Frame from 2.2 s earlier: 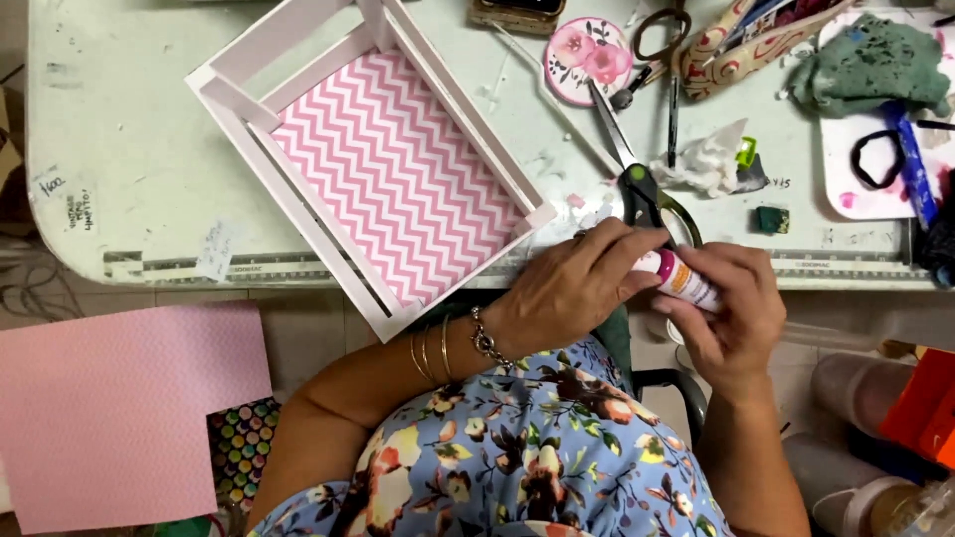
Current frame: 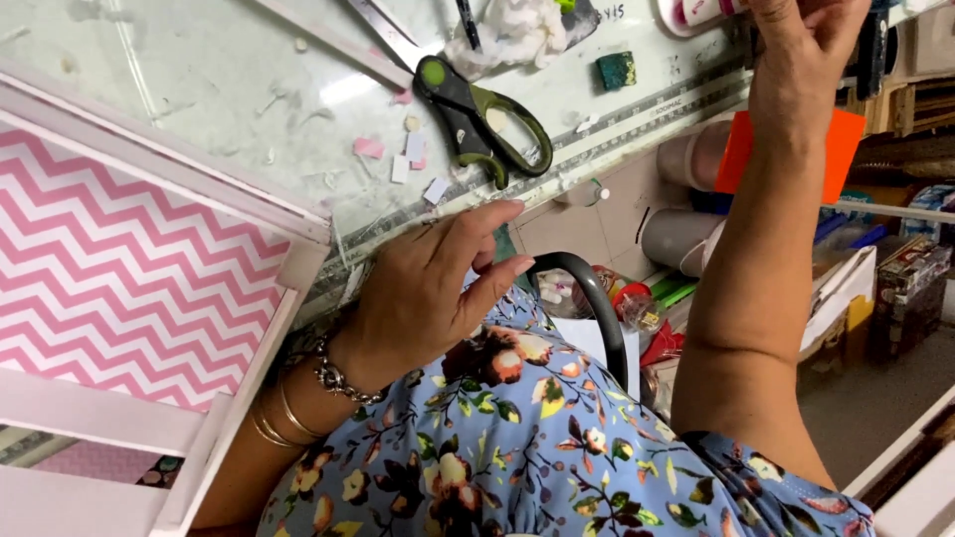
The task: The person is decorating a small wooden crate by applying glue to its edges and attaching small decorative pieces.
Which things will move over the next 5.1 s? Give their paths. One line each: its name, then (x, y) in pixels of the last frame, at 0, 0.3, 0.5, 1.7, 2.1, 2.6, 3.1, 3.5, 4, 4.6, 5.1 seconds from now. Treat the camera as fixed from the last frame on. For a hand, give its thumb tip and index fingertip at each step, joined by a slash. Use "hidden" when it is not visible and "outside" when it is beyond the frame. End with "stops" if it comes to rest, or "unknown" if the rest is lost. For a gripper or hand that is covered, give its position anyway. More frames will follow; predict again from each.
magenta paint bottle with white cap: hidden hidden (704, 7) (811, 6) outside outside hidden hidden hidden hidden hidden
small dark green sponge: (615, 70) (615, 70) (615, 70) (615, 70) (615, 70) (615, 70) (615, 70) (650, 68) (679, 29) stops
left hand: (524, 261)/(516, 208) (522, 260)/(514, 210) (520, 262)/(512, 211) (524, 271)/(519, 219) (517, 302)/(508, 247) (529, 297)/(523, 243) (548, 267)/(543, 221) (596, 245)/(594, 196) (660, 125)/(675, 20) (666, 120)/(664, 25) (656, 124)/(653, 23)

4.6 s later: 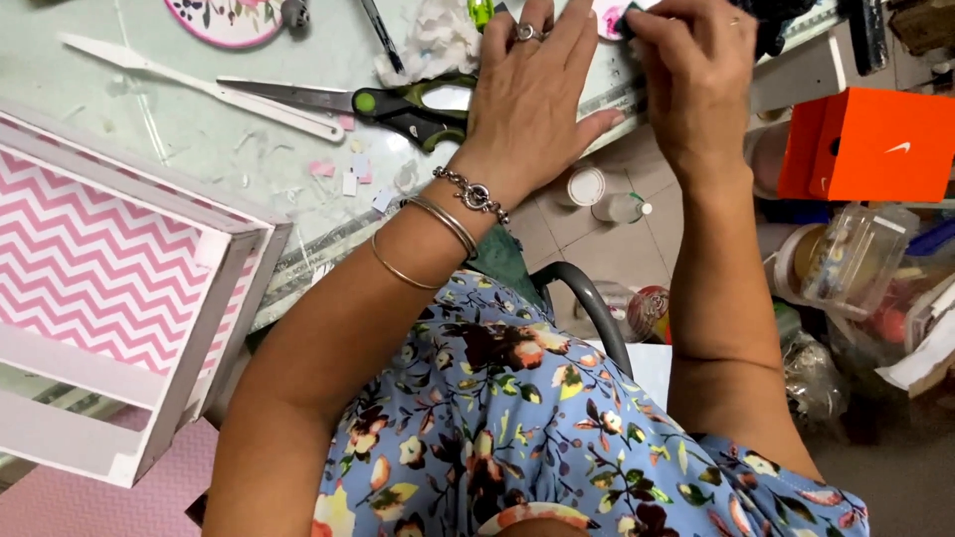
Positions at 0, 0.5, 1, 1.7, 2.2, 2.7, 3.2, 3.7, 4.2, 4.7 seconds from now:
small wooden crate with pink chevron lining: (97, 291) (97, 291) (97, 291) (66, 231) outside (4, 248) (85, 238) (77, 244) (81, 246) (117, 242)
small dark green sponge: (628, 21) (625, 29) (505, 96) (277, 224) (122, 283) (151, 171) (277, 318) (286, 212) (251, 363) (274, 400)
left hand: (619, 112)/(591, 19) (615, 118)/(591, 20) (542, 209)/(568, 195) (56, 451)/(132, 411) outside outside/(36, 490) (143, 447)/(201, 413) (135, 457)/(188, 421) (135, 461)/(193, 413) outside/(60, 387)
right hand: (647, 27)/(644, 10) (636, 32)/(620, 30) unknown

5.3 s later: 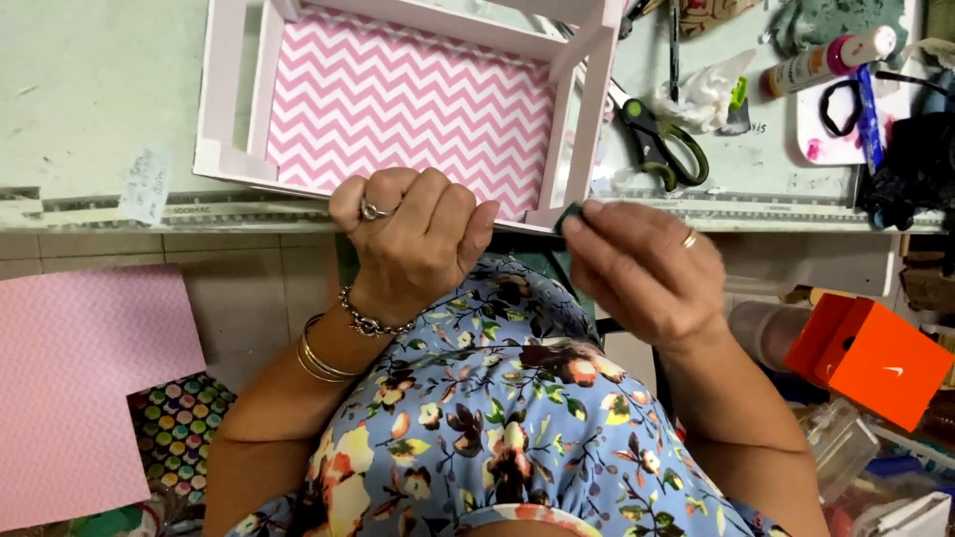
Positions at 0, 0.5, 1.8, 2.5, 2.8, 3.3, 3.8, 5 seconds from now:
small wooden crate with pink chevron lining: (406, 107) (404, 105) (456, 127) (464, 125) (467, 124) (462, 121) (457, 123) (449, 133)
small dark green sponge: (570, 219) (579, 192) (684, 170) (679, 175) (621, 205) (711, 146) (696, 141) (656, 107)
left hand: (499, 210)/(458, 218) (497, 208)/(462, 218) (492, 255)/(458, 252) (502, 260)/(461, 261) (506, 261)/(461, 264) (503, 264)/(461, 265) (502, 262)/(462, 264) (430, 281)/(415, 288)
right hand: (575, 231)/(566, 226) (587, 211)/(575, 203) (666, 188)/(682, 181) (659, 194)/(672, 186) (630, 213)/(638, 204) (710, 162)/(719, 147) (700, 157)/(702, 150) (648, 132)/(651, 114)

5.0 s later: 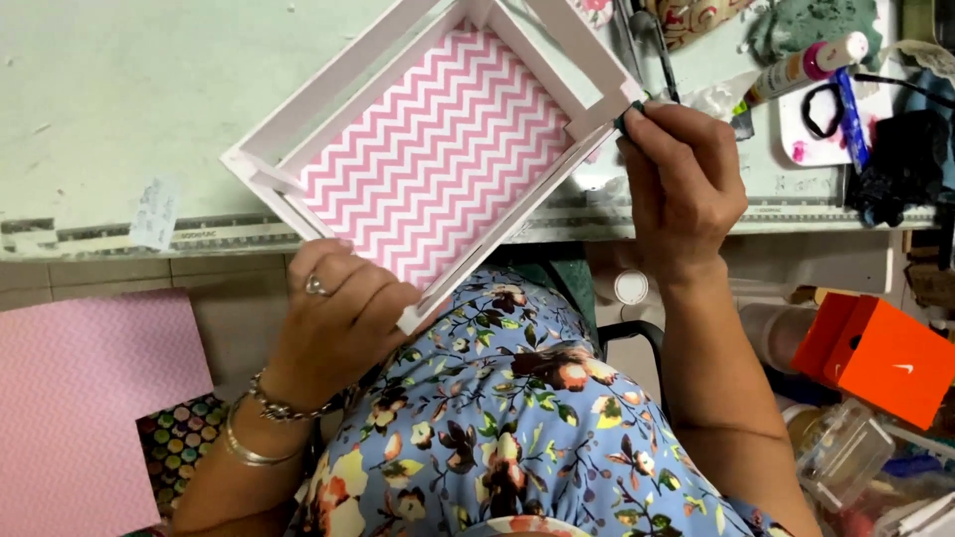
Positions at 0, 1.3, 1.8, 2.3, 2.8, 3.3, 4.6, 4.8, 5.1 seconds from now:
small wooden crate with pink chevron lining: (436, 149) (420, 159) (403, 150) (404, 152) (391, 151) stops
small dark green sponge: (630, 118) (528, 188) (499, 220) (459, 283) (468, 276) (460, 265) (462, 263) (510, 258) (459, 261)
left hand: (423, 292)/(408, 300) (422, 321)/(357, 260) (436, 321)/(357, 271) (436, 317)/(355, 274) (471, 287)/(387, 254) (458, 267)/(406, 275) (452, 262)/(405, 281) (460, 267)/(409, 278) (450, 257)/(408, 277)
right hand: (624, 142)/(625, 125) (532, 202)/(531, 195) (519, 233)/(530, 231) (520, 268)/(493, 285) (479, 304)/(470, 288) (473, 288)/(460, 269) (489, 284)/(473, 271) (518, 280)/(514, 268) (482, 284)/(468, 268)

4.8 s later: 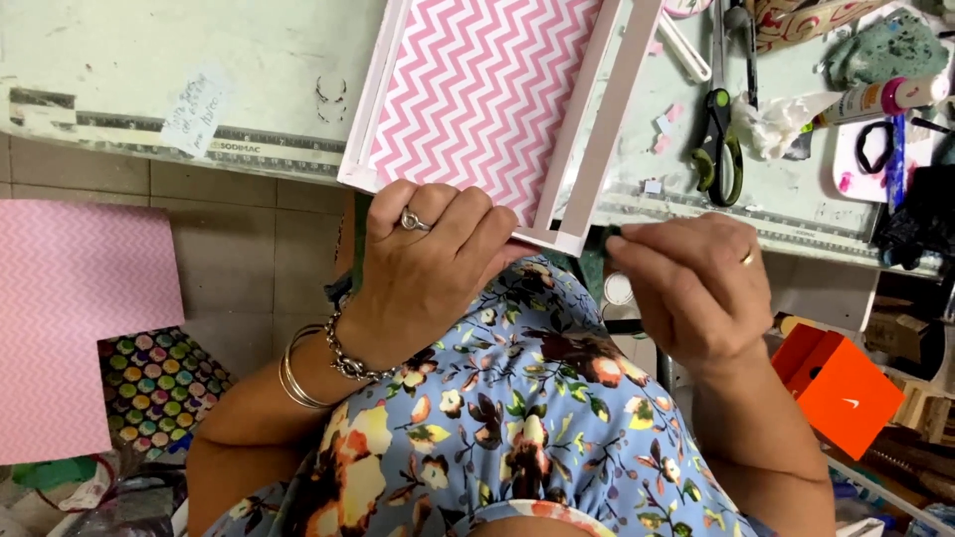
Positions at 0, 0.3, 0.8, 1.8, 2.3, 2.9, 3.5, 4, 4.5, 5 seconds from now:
small wooden crate with pink chevron lining: (492, 92) (495, 93) (535, 76) (524, 80) (522, 81) (522, 77) (527, 75) (529, 75) (533, 73) (520, 73)
small dark green sponge: (612, 236) (555, 230) (727, 224) (873, 263) (867, 279) (865, 281) (880, 288) (857, 286) (837, 302) (855, 293)
left hand: (541, 237)/(489, 239) (533, 224)/(489, 237) (543, 257)/(541, 215) (484, 272)/(500, 261) (484, 274)/(492, 259) (488, 270)/(494, 263) (496, 262)/(499, 258) (499, 266)/(502, 261) (497, 263)/(504, 259) (484, 277)/(499, 261)
right hand: (617, 260)/(613, 247) (576, 258)/(564, 239) (740, 250)/(741, 231) (888, 270)/(880, 271) (884, 283)/(885, 299) (882, 296)/(875, 291) (909, 309)/(873, 288) (875, 298)/(869, 289) (827, 311)/(848, 321) (860, 308)/(866, 303)

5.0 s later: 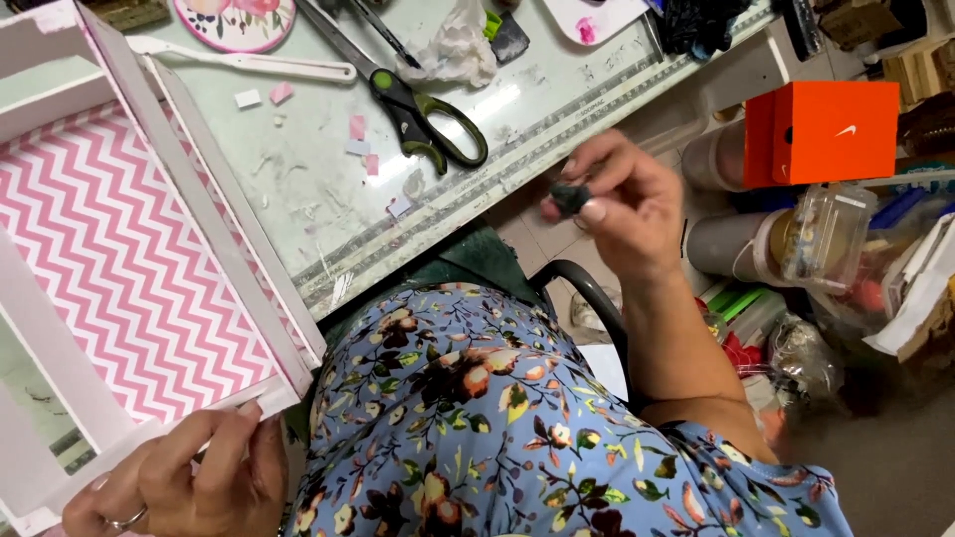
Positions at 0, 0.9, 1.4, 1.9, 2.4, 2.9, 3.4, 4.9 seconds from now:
small wooden crate with pink chevron lining: (119, 265) (120, 267) (95, 305) (65, 306) (56, 314) (56, 316) (55, 321) (70, 322)
small dark green sponge: (569, 197) (587, 28) (563, 49) (268, 320) (235, 336) (252, 361) (292, 327) (257, 371)
left hand: (264, 422)/(249, 412) (258, 405)/(245, 411) (260, 353)/(243, 372) (262, 353)/(219, 378) (238, 359)/(216, 376) (239, 364)/(202, 370) (241, 364)/(198, 426) (204, 385)/(206, 406)
right hand: (579, 209)/(586, 197) (602, 27)/(594, 23) (572, 32)/(564, 34) (294, 328)/(276, 331) (272, 353)/(241, 344) (280, 372)/(256, 368) (306, 334)/(300, 338) (282, 385)/(262, 375)

